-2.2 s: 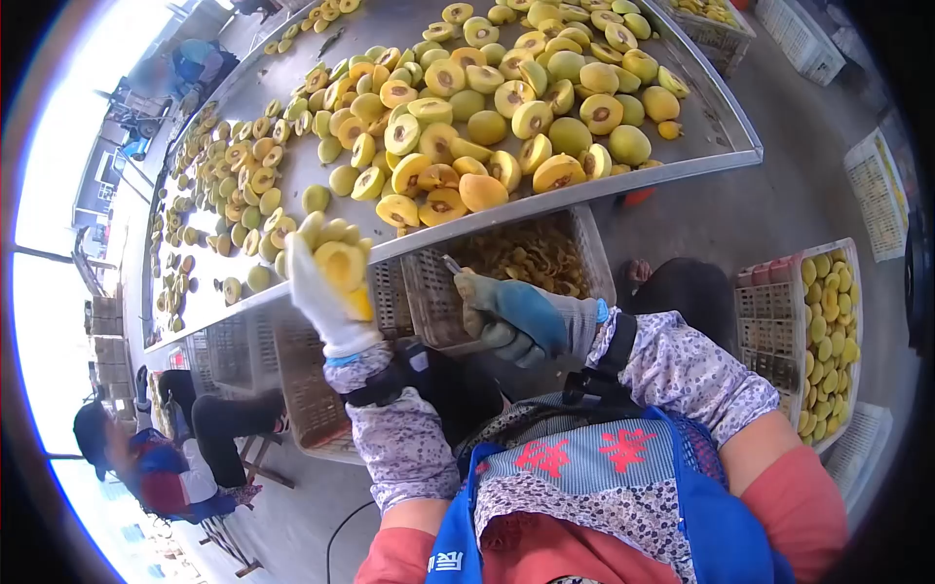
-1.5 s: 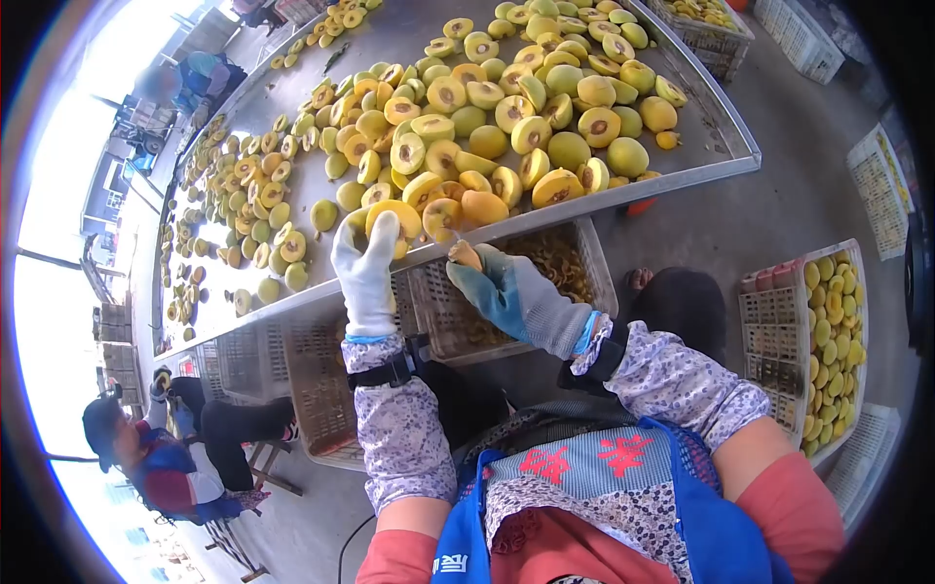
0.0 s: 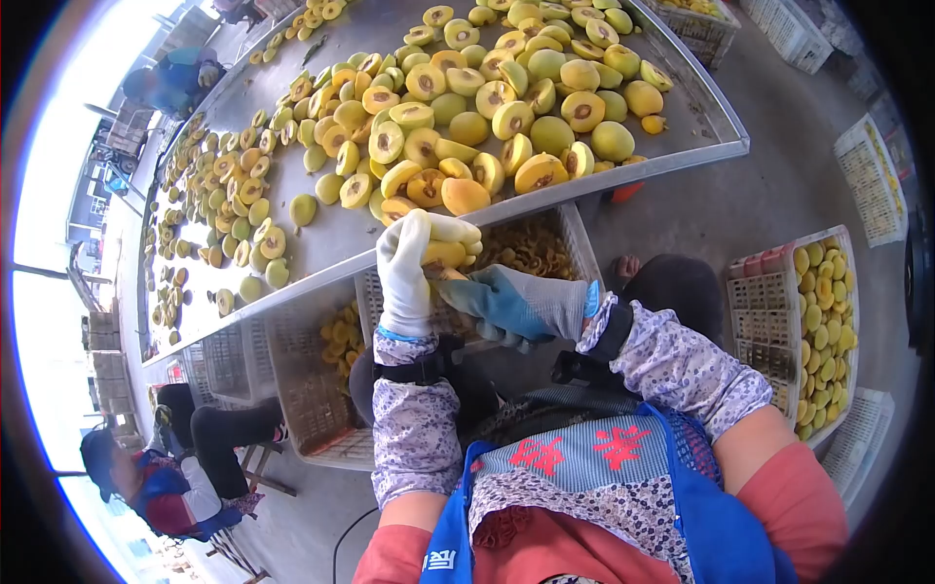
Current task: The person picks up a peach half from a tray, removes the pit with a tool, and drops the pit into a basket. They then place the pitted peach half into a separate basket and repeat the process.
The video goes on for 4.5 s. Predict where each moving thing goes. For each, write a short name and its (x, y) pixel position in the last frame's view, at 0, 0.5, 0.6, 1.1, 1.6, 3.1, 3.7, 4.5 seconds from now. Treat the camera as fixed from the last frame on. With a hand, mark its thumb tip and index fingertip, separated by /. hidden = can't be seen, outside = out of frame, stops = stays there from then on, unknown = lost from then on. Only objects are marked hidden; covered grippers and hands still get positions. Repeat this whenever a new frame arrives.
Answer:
pitting tool with wooden handle: (450, 274) (484, 284) (470, 271) (471, 245) (453, 229) (448, 268) (452, 288) (443, 284)
yellow peach half: (443, 255) (284, 303) hidden hidden hidden hidden hidden hidden
orange-yellow peach half: (399, 210) (399, 210) (399, 210) (414, 210) (430, 225) (431, 253) (447, 270) (433, 261)
peach pit with yellow flesh: hidden (466, 279) (451, 265) hidden hidden hidden hidden hidden
left hand: (414, 211)/(461, 233) (252, 271)/(263, 261) (266, 271)/(269, 275) (416, 207)/(385, 209) (439, 208)/(423, 183) (396, 204)/(433, 205) (436, 222)/(463, 231) (391, 211)/(428, 202)
right hand: (440, 276)/(472, 313) (491, 303)/(499, 295) (481, 293)/(488, 288) (471, 265)/(481, 252) (446, 246)/(452, 239) (436, 271)/(459, 323) (444, 304)/(470, 342) (438, 296)/(457, 328)

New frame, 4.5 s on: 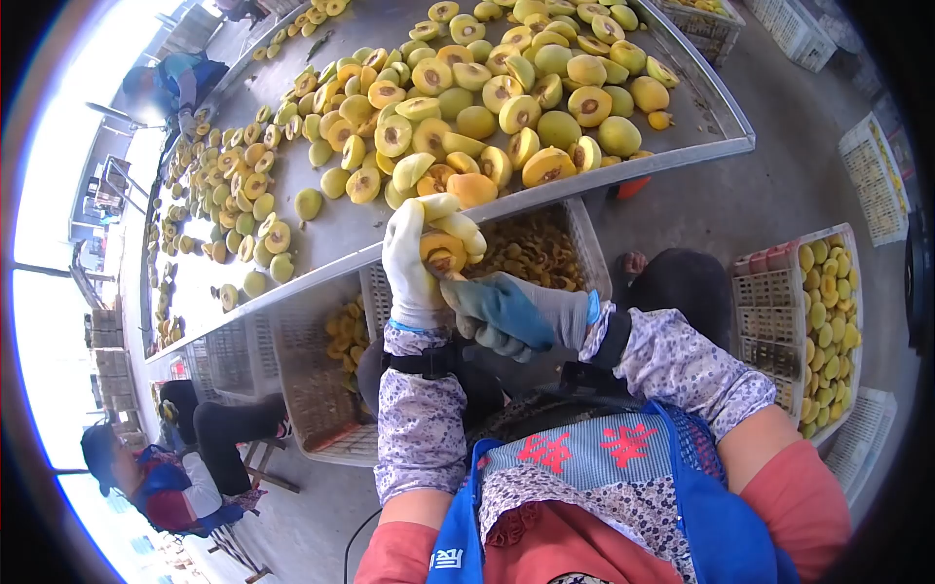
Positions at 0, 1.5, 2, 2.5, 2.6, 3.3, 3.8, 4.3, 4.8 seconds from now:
pitting tool with wooden handle: (451, 276) (448, 242) (454, 244) (457, 264) (458, 266) (462, 263) (464, 270) (463, 272) (466, 278)
yellow-green peach half: (364, 185) (424, 228) (430, 233) (439, 244) (440, 245) (441, 244) (451, 248) (449, 247) (458, 261)
peach pit with yellow flesh: (364, 185) (428, 231) (434, 231) (443, 248) (446, 248) (448, 245) (454, 256) (450, 257) (455, 267)
left hand: (399, 203)/(436, 194) (423, 218)/(398, 184) (413, 209)/(426, 189) (434, 219)/(446, 214) (437, 219)/(445, 216) (428, 224)/(429, 212) (417, 216)/(450, 215) (419, 205)/(464, 217) (425, 214)/(471, 233)
right hand: (447, 289)/(465, 321) (443, 256)/(448, 252) (444, 261)/(457, 258) (438, 272)/(433, 297) (442, 273)/(433, 297) (446, 277)/(444, 284) (449, 281)/(438, 292) (447, 275)/(467, 325) (461, 282)/(491, 332)

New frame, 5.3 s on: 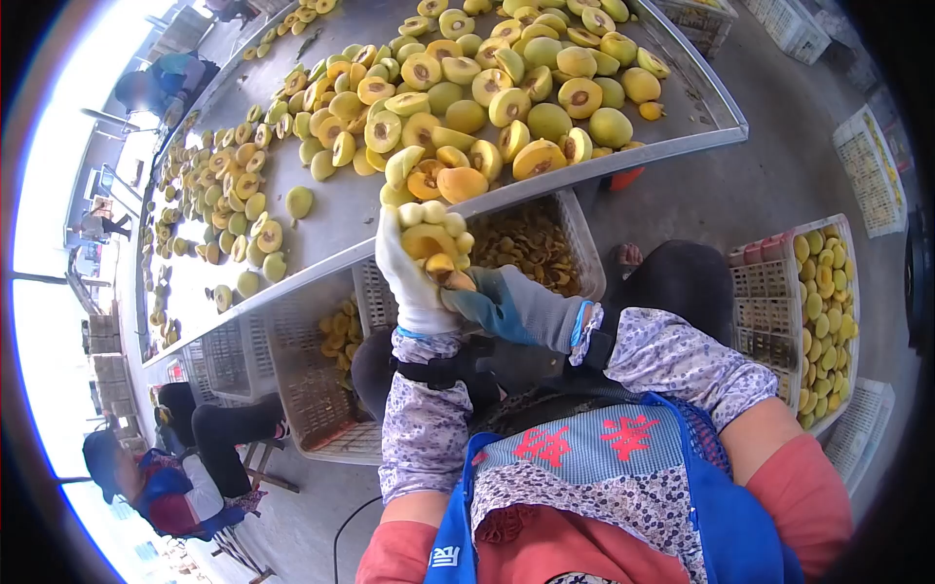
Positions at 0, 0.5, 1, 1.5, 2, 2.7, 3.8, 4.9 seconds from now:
pitting tool with wooden handle: (457, 280) (463, 258) (465, 223) (448, 224) (447, 231) (455, 243) (477, 226) (451, 251)
large yellow peach half: (402, 165) (402, 165) (383, 166) (416, 202) (425, 208) (441, 214) (460, 199) (444, 239)
left hand: (386, 208)/(416, 214) (260, 261)/(256, 257) (383, 156)/(380, 145) (366, 185)/(407, 163) (397, 191)/(420, 170) (447, 203)/(434, 173) (418, 179)/(437, 159) (400, 187)/(451, 203)
right hand: (443, 302)/(456, 303) (458, 265)/(476, 306) (458, 243)/(461, 243) (441, 243)/(449, 235) (439, 248)/(453, 239) (446, 260)/(455, 245) (473, 222)/(462, 271) (458, 257)/(481, 321)

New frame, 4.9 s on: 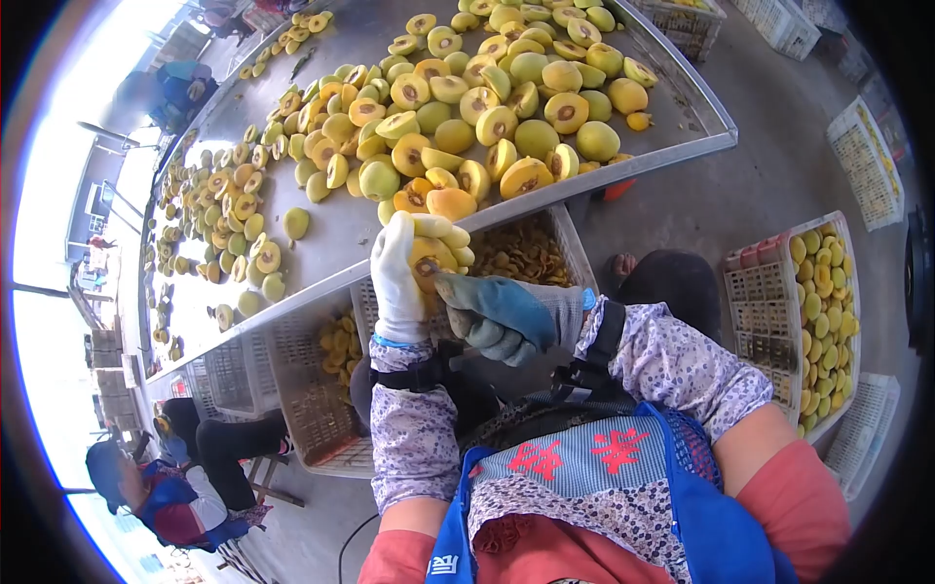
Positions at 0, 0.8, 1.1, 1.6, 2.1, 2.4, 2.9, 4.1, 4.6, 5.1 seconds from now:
pitting tool with wooden handle: (438, 273) (441, 276) (444, 285) (445, 272) (451, 260) (441, 243) (435, 256) (438, 282) (435, 283) (456, 264)
large yellow peach half: (431, 261) (444, 257) (440, 260) (242, 306) hidden hidden hidden hidden hidden hidden
green-skinned peach half: (378, 180) (378, 180) (378, 180) (378, 180) (373, 172) (362, 202) (407, 242) (423, 263) (428, 263) (293, 294)
peach pit with yellow flesh: hidden hidden hidden hidden hidden (366, 205) (414, 244) (423, 271) (426, 273) (463, 256)
left hand: (389, 212)/(439, 225) (411, 214)/(455, 228) (396, 216)/(440, 221) (253, 285)/(257, 291) (396, 173)/(370, 155) (381, 205)/(358, 173) (411, 217)/(404, 226) (384, 211)/(413, 236) (394, 216)/(420, 241) (248, 276)/(270, 260)
right hand: (446, 278)/(470, 340) (446, 288)/(469, 339) (441, 306)/(466, 348) (451, 282)/(463, 332) (444, 267)/(451, 300) (435, 261)/(441, 255) (423, 267)/(430, 269) (430, 292)/(453, 329) (435, 295)/(459, 349) (461, 266)/(463, 319)

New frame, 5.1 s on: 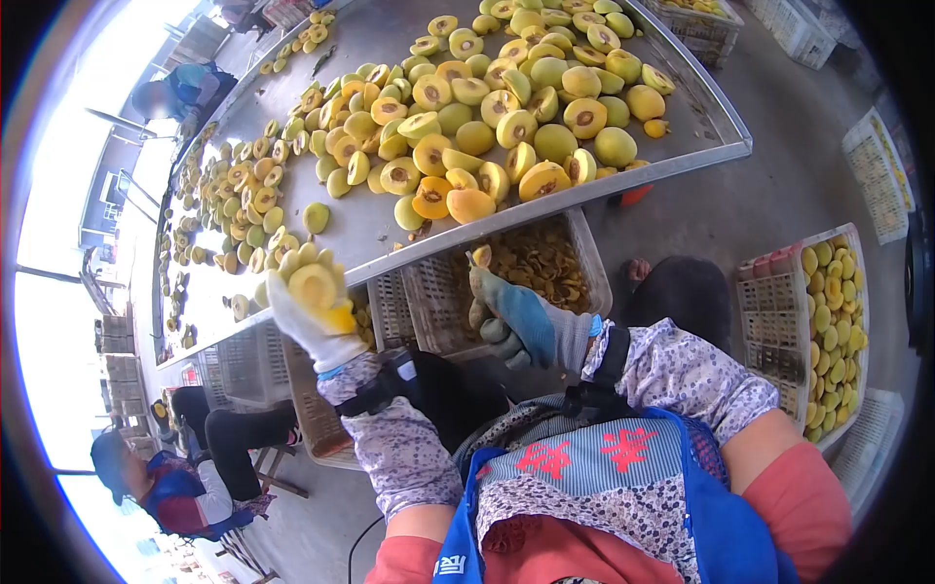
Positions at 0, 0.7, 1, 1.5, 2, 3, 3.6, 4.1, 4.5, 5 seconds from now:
pitting tool with wooden handle: (473, 263) (474, 255) (470, 242) (455, 236) (451, 243) hidden (495, 291) (474, 275) (463, 286) (457, 230)
green-skinned peach half: (411, 212) (408, 200) (407, 203) (404, 206) (387, 230) (441, 248) (292, 332) hidden hidden hidden
pale yellow peach half: (400, 177) (400, 177) (400, 177) (400, 177) (400, 177) (400, 177) (400, 177) (400, 177) (387, 185) (367, 199)
left hand: (268, 268)/(291, 253) (413, 204)/(390, 182) (426, 214)/(396, 193) (414, 223)/(399, 186) (364, 199)/(432, 187) (415, 187)/(469, 204) (286, 277)/(316, 262) (401, 162)/(383, 145) (417, 182)/(411, 169) (379, 190)/(379, 179)
right hand: (478, 265)/(478, 317) (462, 270)/(469, 285) (457, 258)/(456, 269) (448, 251)/(453, 253) (444, 261)/(449, 263) (437, 273)/(466, 330) (488, 293)/(510, 289) (480, 298)/(496, 285) (466, 303)/(486, 296) (450, 259)/(453, 251)

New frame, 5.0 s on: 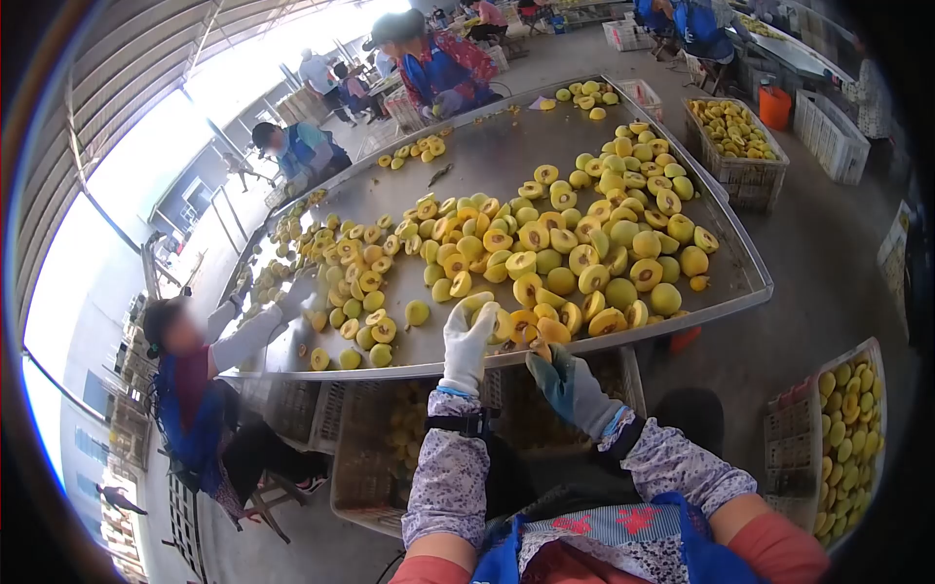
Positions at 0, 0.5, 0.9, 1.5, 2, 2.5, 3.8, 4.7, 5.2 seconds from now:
pitting tool with wooden handle: (539, 349) (532, 351) (526, 357) (531, 367) (544, 383) (555, 397) (541, 356) (533, 372) (528, 382)
pale yellow peach half: (479, 311) (511, 334) (515, 340) (521, 346) (542, 361) (400, 368) hidden hidden hidden
orange peach half: (523, 327) (523, 327) (523, 327) (523, 327) (523, 327) (523, 327) (531, 339) (541, 348) (519, 355)
peach pit with orange flesh: hidden hidden hidden hidden hidden (522, 323) (532, 342) (527, 362) (524, 373)
left hand: (490, 307)/(490, 298) (479, 315)/(506, 306) (494, 325)/(510, 312) (497, 322)/(527, 327) (528, 333)/(553, 352) (374, 342)/(388, 335) (508, 319)/(528, 312) (532, 324)/(550, 342) (500, 321)/(525, 335)
right hand: (530, 370)/(532, 364) (529, 364)/(531, 362) (520, 368)/(524, 371) (521, 371)/(517, 393) (526, 374)/(538, 417) (554, 406)/(566, 410) (535, 365)/(542, 371) (536, 374)/(543, 410) (525, 389)/(538, 422)

